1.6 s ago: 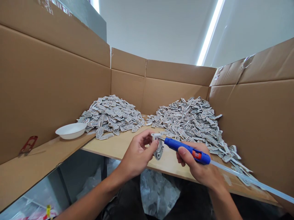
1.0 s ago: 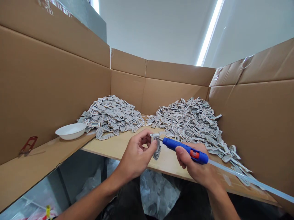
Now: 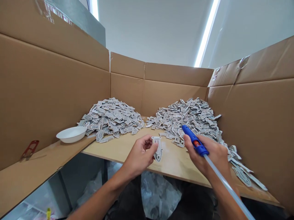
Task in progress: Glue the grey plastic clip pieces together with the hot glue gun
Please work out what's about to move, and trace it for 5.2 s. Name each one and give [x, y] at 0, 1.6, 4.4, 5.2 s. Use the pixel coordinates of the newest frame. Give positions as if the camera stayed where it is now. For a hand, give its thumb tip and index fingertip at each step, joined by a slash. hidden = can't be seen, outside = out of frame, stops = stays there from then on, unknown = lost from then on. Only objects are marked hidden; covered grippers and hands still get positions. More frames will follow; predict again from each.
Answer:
blue hot glue gun: [195, 141] [218, 138] [190, 147] [191, 146]
right hand: [185, 137]/[192, 149] [221, 126]/[205, 143] [189, 151]/[190, 151] [190, 150]/[193, 151]

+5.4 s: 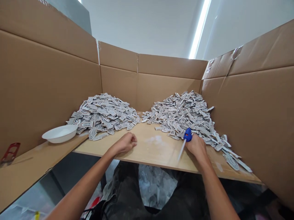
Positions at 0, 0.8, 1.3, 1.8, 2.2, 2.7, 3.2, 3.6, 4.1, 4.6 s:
blue hot glue gun: [188, 135] [174, 135] [172, 136] [172, 136] [179, 135] [172, 138] [167, 137] [171, 136] [171, 136] [173, 134]
grey plastic clip piece: hidden [155, 136] [158, 133] [161, 132] [160, 129] [157, 134] [157, 135] [159, 134] [160, 133] [157, 134]
left hand: [136, 145]/[135, 143] [151, 138]/[147, 140] [150, 139]/[148, 139] [148, 136]/[147, 139] [147, 135]/[146, 136] [147, 134]/[146, 135] [147, 131]/[146, 134] stops
right hand: [186, 140]/[189, 140] [160, 139]/[161, 131] [164, 138]/[164, 133] [166, 137]/[165, 133] [164, 136]/[165, 128] [165, 139]/[166, 137] [164, 140]/[167, 141] [165, 140]/[168, 140] [162, 138]/[167, 140] [159, 138]/[164, 138]

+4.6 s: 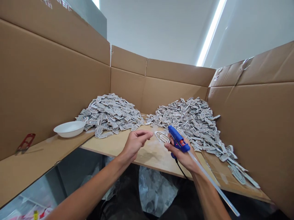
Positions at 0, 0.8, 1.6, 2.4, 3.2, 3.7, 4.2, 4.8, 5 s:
blue hot glue gun: [178, 139] [188, 138] [182, 138] [187, 140] [181, 139] [182, 140] [179, 138] [178, 139] [180, 139]
right hand: [165, 142]/[169, 142] [170, 137]/[178, 143] [168, 138]/[175, 144] [169, 140]/[178, 146] [169, 140]/[177, 146] [168, 140]/[177, 146] [168, 140]/[175, 146] [168, 142]/[175, 147] [169, 141]/[175, 146]

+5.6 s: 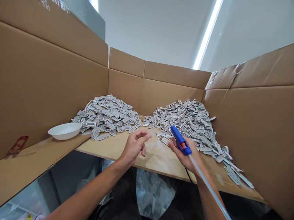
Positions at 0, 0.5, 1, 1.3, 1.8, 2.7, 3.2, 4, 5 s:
blue hot glue gun: [181, 141] [179, 141] [180, 140] [173, 142] [170, 142] [181, 141] [178, 140] [173, 142] [176, 142]
grey plastic clip piece: [165, 140] [163, 141] [163, 140] [159, 143] [157, 143] [148, 142] [147, 141] [146, 142] [149, 142]
left hand: [153, 135]/[149, 137] [154, 136]/[151, 139] [155, 135]/[152, 138] [159, 139]/[156, 141] [159, 140]/[157, 141] [154, 138]/[151, 141] [152, 146]/[152, 144] [153, 145]/[149, 149] [160, 144]/[153, 149]
right hand: [168, 142]/[174, 147] [166, 142]/[173, 148] [166, 142]/[174, 148] [160, 144]/[165, 148] [158, 142]/[161, 145] [176, 147]/[177, 145] [171, 147]/[172, 146] [165, 148]/[166, 147] [162, 146]/[166, 146]

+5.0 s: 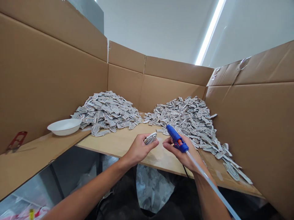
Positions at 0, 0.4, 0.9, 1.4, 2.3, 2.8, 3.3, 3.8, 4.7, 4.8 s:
blue hot glue gun: [177, 139] [186, 135] [183, 138] [184, 139] [184, 137] [180, 138] [192, 136] [184, 137] [183, 137] [181, 138]
left hand: [161, 140]/[154, 145] [160, 139]/[152, 144] [163, 141]/[158, 145] [164, 142]/[158, 147] [163, 142]/[158, 146] [164, 142]/[159, 147] [162, 140]/[156, 145] [162, 139]/[155, 145] [156, 135]/[158, 141] [157, 137]/[159, 142]
right hand: [163, 143]/[167, 143] [170, 136]/[175, 139] [166, 142]/[168, 143] [167, 144]/[166, 140] [167, 140]/[174, 142] [164, 140]/[170, 143] [176, 137]/[181, 140] [169, 140]/[170, 138] [166, 138]/[171, 140] [165, 139]/[170, 141]

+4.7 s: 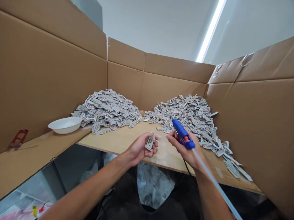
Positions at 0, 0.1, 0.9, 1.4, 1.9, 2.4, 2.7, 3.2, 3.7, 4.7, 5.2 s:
blue hot glue gun: [183, 134] [181, 136] [174, 137] [170, 139] [169, 138] [180, 142] [178, 143] [177, 142] [177, 140] [192, 132] [181, 141]
grey plastic clip piece: [150, 142] [152, 142] [159, 143] [158, 140] [157, 141] [153, 133] [153, 132] [153, 131] [152, 130] [150, 129] [152, 139]
left hand: [157, 133]/[158, 139] [157, 135]/[159, 140] [161, 157]/[168, 143] [161, 151]/[166, 137] [165, 144]/[164, 138] [159, 135]/[158, 134] [159, 135]/[157, 133] [159, 135]/[158, 130] [157, 134]/[158, 128] [153, 129]/[149, 132] [158, 132]/[151, 138]
right hand: [166, 135]/[171, 138] [165, 137]/[170, 139] [165, 140]/[168, 139] [163, 142]/[165, 142] [161, 137]/[168, 143] [168, 143]/[176, 150] [166, 143]/[175, 152] [165, 141]/[171, 150] [166, 138]/[171, 150] [188, 128]/[185, 142] [178, 135]/[174, 150]

